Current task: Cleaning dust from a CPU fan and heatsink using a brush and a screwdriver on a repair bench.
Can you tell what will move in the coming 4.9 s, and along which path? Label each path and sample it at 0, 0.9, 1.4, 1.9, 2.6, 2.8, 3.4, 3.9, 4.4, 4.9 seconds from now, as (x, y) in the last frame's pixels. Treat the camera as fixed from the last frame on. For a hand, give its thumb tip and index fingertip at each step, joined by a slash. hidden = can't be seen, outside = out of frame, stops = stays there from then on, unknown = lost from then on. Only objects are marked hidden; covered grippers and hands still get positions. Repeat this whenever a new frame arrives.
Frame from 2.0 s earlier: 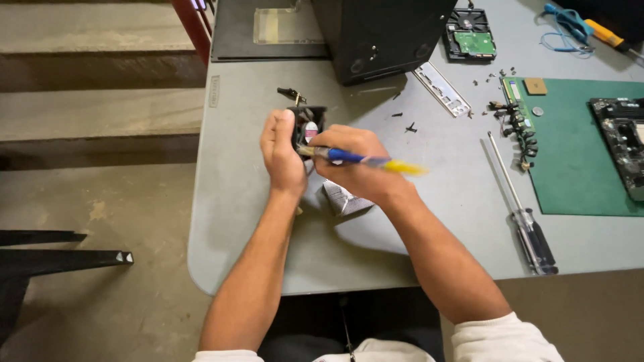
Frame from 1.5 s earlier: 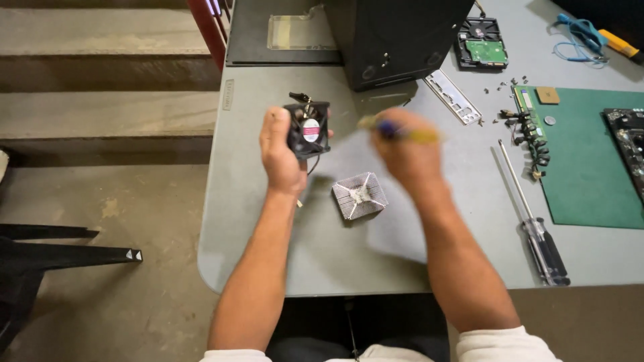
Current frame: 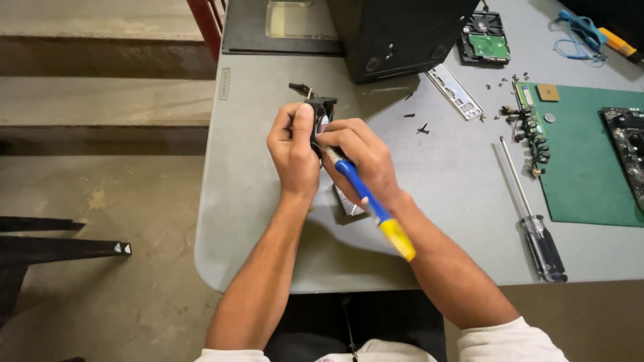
black CPU fan: (321, 121) (306, 123) (323, 130) (315, 126) (335, 124) (338, 132) (336, 140) (331, 132) (333, 134) (319, 125)
blue and yellow paintbrush: (354, 181) (421, 143) (398, 140) (421, 137) (394, 158) (416, 147) (411, 129) (427, 134) (402, 136) (386, 132)
left hand: (306, 107)/(316, 117) (274, 102)/(303, 104) (311, 110)/(323, 117) (292, 103)/(310, 111) (314, 110)/(324, 120) (321, 113)/(338, 118) (324, 111)/(332, 128) (302, 103)/(319, 110) (318, 107)/(324, 112) (296, 101)/(310, 117)
right hand: (323, 147)/(317, 143) (359, 139)/(365, 127) (345, 147)/(342, 145) (361, 123)/(362, 113) (329, 157)/(333, 135) (350, 133)/(346, 126) (354, 117)/(357, 102) (369, 116)/(373, 99) (345, 133)/(346, 118) (345, 132)/(341, 117)

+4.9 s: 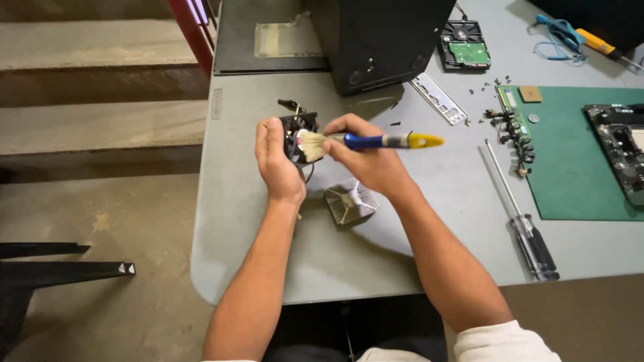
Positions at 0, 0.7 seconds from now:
blue and yellow paintbrush: (367, 142) (336, 169)
right hand: (327, 144)/(324, 130) (309, 167)/(301, 158)

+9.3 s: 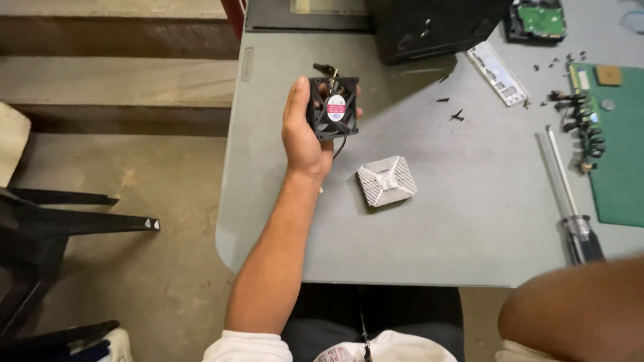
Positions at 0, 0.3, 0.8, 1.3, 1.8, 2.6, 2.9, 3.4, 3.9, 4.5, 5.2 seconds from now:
black CPU fan: (334, 107) (337, 106) (343, 108) (345, 111) (354, 114) (359, 118) (359, 119) (342, 107) (349, 114) (324, 104) (328, 95)
blue and yellow paintbrush: hidden (478, 118) (423, 135) (440, 118) (449, 120) (455, 110) (439, 127) (426, 125) (424, 123) (486, 96) (396, 117)
left hand: (304, 79)/(325, 89) (306, 77)/(334, 82) (315, 84)/(331, 99) (321, 78)/(332, 91) (332, 85)/(347, 100) (340, 89)/(349, 108) (344, 87)/(351, 101) (318, 79)/(335, 93) (327, 87)/(336, 109) (282, 78)/(327, 79) (292, 79)/(314, 70)

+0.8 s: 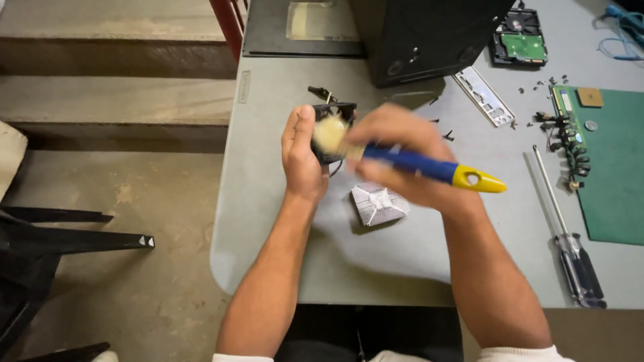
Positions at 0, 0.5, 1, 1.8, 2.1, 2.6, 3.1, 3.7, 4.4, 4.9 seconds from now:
black CPU fan: (333, 131) (335, 134) (343, 136) (348, 140) (348, 141) (332, 131) (339, 137) (315, 126) (319, 118) (351, 111)
blue and yellow paintbrush: (408, 159) (425, 141) (434, 142) (439, 133) (424, 150) (413, 147) (410, 144) (469, 120) (384, 138) (431, 114)
left hand: (306, 108)/(321, 122) (311, 103)/(322, 116) (321, 110)/(337, 123) (330, 113)/(338, 130) (333, 111)/(340, 125) (307, 105)/(325, 117) (317, 112)/(327, 132) (274, 103)/(317, 103) (284, 103)/(306, 94) (318, 110)/(329, 126)
right hand: (349, 158)/(348, 137) (371, 136)/(368, 114) (381, 118)/(374, 110) (382, 117)/(368, 115) (371, 124)/(362, 121) (364, 138)/(358, 146) (363, 130)/(356, 139) (433, 84)/(409, 98) (347, 140)/(345, 160) (402, 94)/(367, 122)

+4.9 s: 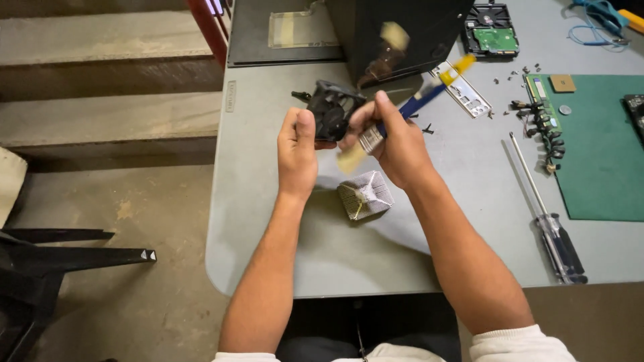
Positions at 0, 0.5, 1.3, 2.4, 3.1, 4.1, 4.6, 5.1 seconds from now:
black CPU fan: (333, 112) (314, 107) (339, 123) (306, 113) (319, 111) (309, 102) (334, 108) (386, 144)
blue and yellow paintbrush: (408, 110) (407, 124) (402, 137) (454, 108) (429, 114) (385, 135) (403, 156) (403, 156)
left hand: (302, 113)/(314, 127) (296, 108)/(309, 121) (320, 118)/(328, 139) (270, 110)/(293, 134) (288, 111)/(309, 132) (305, 116)/(297, 115) (328, 123)/(319, 115) (355, 146)/(347, 146)
right hand: (378, 93)/(348, 121) (370, 104)/(367, 91) (356, 123)/(351, 102) (396, 106)/(388, 93) (383, 106)/(382, 87) (388, 154)/(396, 144) (385, 131)/(393, 107) (378, 179)/(378, 119)

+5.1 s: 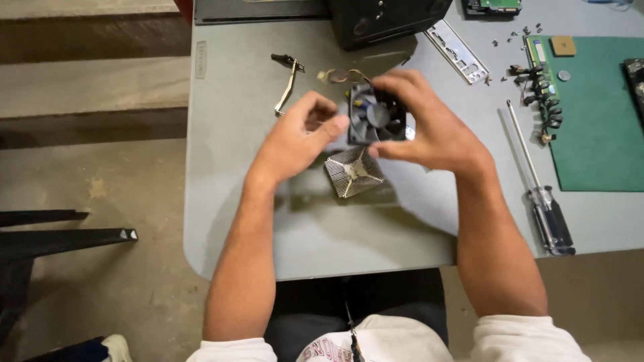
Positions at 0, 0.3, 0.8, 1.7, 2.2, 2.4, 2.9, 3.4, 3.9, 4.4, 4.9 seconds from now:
black CPU fan: (377, 115) (355, 162) (356, 167) stops
left hand: (343, 117)/(334, 118) (308, 114)/(300, 120) (308, 109)/(298, 99) (289, 81)/(280, 74) (400, 84)/(399, 84) (395, 71)/(397, 68) (388, 58)/(397, 63) (399, 59)/(408, 68) (408, 59)/(405, 63) (309, 77)/(321, 80) (335, 97)/(343, 91)
right hand: (368, 155)/(368, 86) (366, 194)/(340, 139) (372, 196)/(341, 137) (427, 100)/(422, 103) (437, 96)/(433, 94) (441, 96)/(436, 97) (444, 94)/(438, 98) (444, 93)/(436, 98) (437, 93)/(431, 91) (345, 87)/(344, 76) (358, 95)/(356, 64)

